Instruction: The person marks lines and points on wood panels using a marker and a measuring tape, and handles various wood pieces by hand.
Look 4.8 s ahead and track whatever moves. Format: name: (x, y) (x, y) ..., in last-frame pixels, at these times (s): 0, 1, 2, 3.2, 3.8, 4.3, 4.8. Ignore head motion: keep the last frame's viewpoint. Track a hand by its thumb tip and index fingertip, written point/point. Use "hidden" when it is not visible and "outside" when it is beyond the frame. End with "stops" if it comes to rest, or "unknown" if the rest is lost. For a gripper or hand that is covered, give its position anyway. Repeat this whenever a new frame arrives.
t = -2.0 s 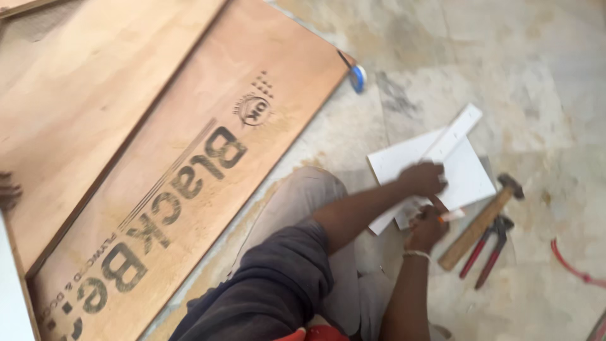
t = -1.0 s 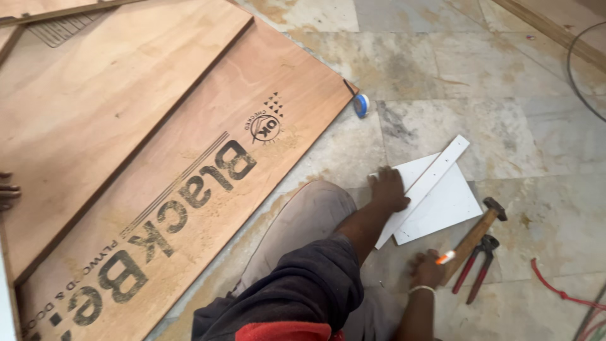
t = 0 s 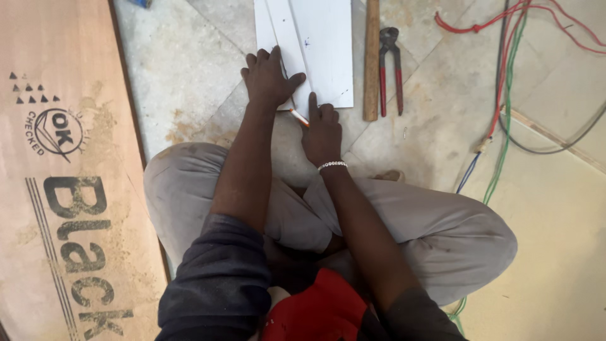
white square wood panel: (305, 52) (305, 52) (305, 52) (305, 52) (308, 65) (301, 62) (273, 53)
narrow white wood strip: (290, 47) (292, 73) (290, 75) (294, 76) (264, 65) (258, 60) (250, 50)
orange and white marker pen: (300, 117) (301, 120) (301, 122) (308, 121) (354, 99) (339, 107) (351, 83)
left hand: (301, 80)/(275, 50) (293, 81)/(274, 51) (304, 85)/(273, 49) (311, 83)/(278, 48) (279, 70)/(256, 55) (273, 62)/(250, 34) (253, 63)/(247, 28)
right hand: (307, 126)/(315, 94) (294, 123)/(307, 98) (293, 125)/(306, 100) (299, 119)/(312, 99) (345, 101)/(360, 91) (323, 112)/(322, 110) (336, 79)/(340, 75)

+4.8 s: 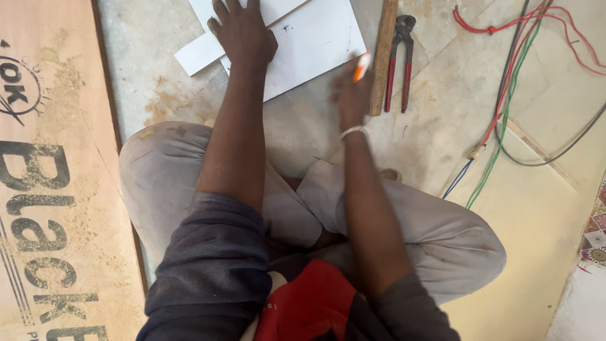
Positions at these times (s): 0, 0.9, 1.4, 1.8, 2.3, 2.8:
white square wood panel: (282, 25) (274, 53) (299, 47) (303, 45) (307, 49) (307, 49)
narrow white wood strip: (258, 19) (252, 22) (258, 14) (275, 17) (302, 41) (312, 46)
orange and white marker pen: (361, 68) (358, 72) (367, 71) (368, 71) (340, 79) (319, 111)
left hand: (256, 32)/outside (268, 27)/outside (278, 25)/outside (287, 34)/(256, 13) (317, 74)/(286, 53) (314, 78)/(295, 44)
right hand: (346, 62)/(349, 58) (348, 73)/(346, 71) (358, 71)/(362, 72) (362, 74)/(367, 71) (338, 84)/(346, 67) (308, 114)/(319, 97)

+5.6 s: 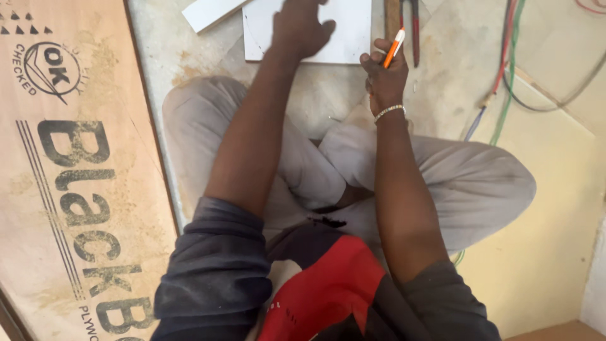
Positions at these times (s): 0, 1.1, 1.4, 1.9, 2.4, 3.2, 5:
white square wood panel: (309, 19) (309, 19) (309, 19) outside outside (306, 1) (305, 4)
narrow white wood strip: (223, 5) (223, 5) (223, 5) (223, 5) (223, 5) outside outside
orange and white marker pen: (393, 49) (412, 42) (396, 35) (370, 35) (376, 18) (366, 31) (368, 29)
right hand: (362, 60)/(378, 47) (389, 27)/(389, 30) (379, 29)/(383, 23) (355, 38)/(371, 21) (365, 2)/(363, 6) (350, 32)/(367, 14) (348, 30)/(366, 10)

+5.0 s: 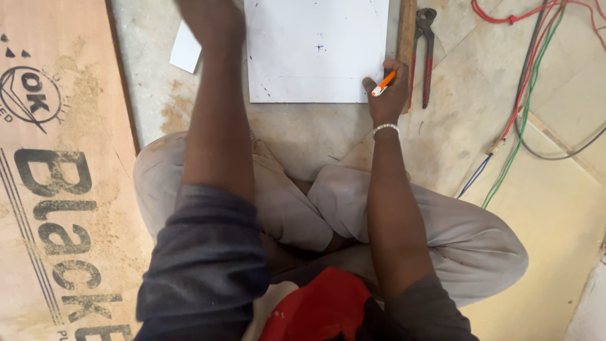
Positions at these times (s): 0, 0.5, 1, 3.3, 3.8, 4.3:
narrow white wood strip: (201, 14) (185, 32) stops
orange and white marker pen: (384, 83) (392, 77) (364, 51) (294, 18) (300, 17) (312, 22)
left hand: (220, 6)/outside (239, 20)/(237, 16) (232, 20)/(232, 22) unknown
right hand: (363, 81)/(385, 65) (371, 75)/(388, 65) (349, 34)/(338, 34) (276, 12)/(280, 10) (279, 7)/(282, 8) (289, 8)/(292, 10)

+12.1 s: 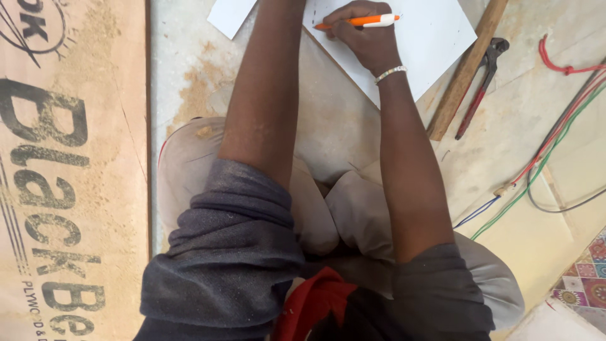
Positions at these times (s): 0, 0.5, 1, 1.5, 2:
white square wood panel: hidden hidden (402, 26) (434, 56) (412, 4)
narrow white wood strip: (239, 6) (239, 6) (239, 6) (239, 6) outside
orange and white marker pen: (358, 22) (368, 23) (424, 93) (457, 128) (417, 93)
right hand: (339, 26)/(330, 22) (345, 27)/(338, 27) (419, 73)/(410, 60) (460, 119)/(469, 101) (400, 82)/(435, 81)

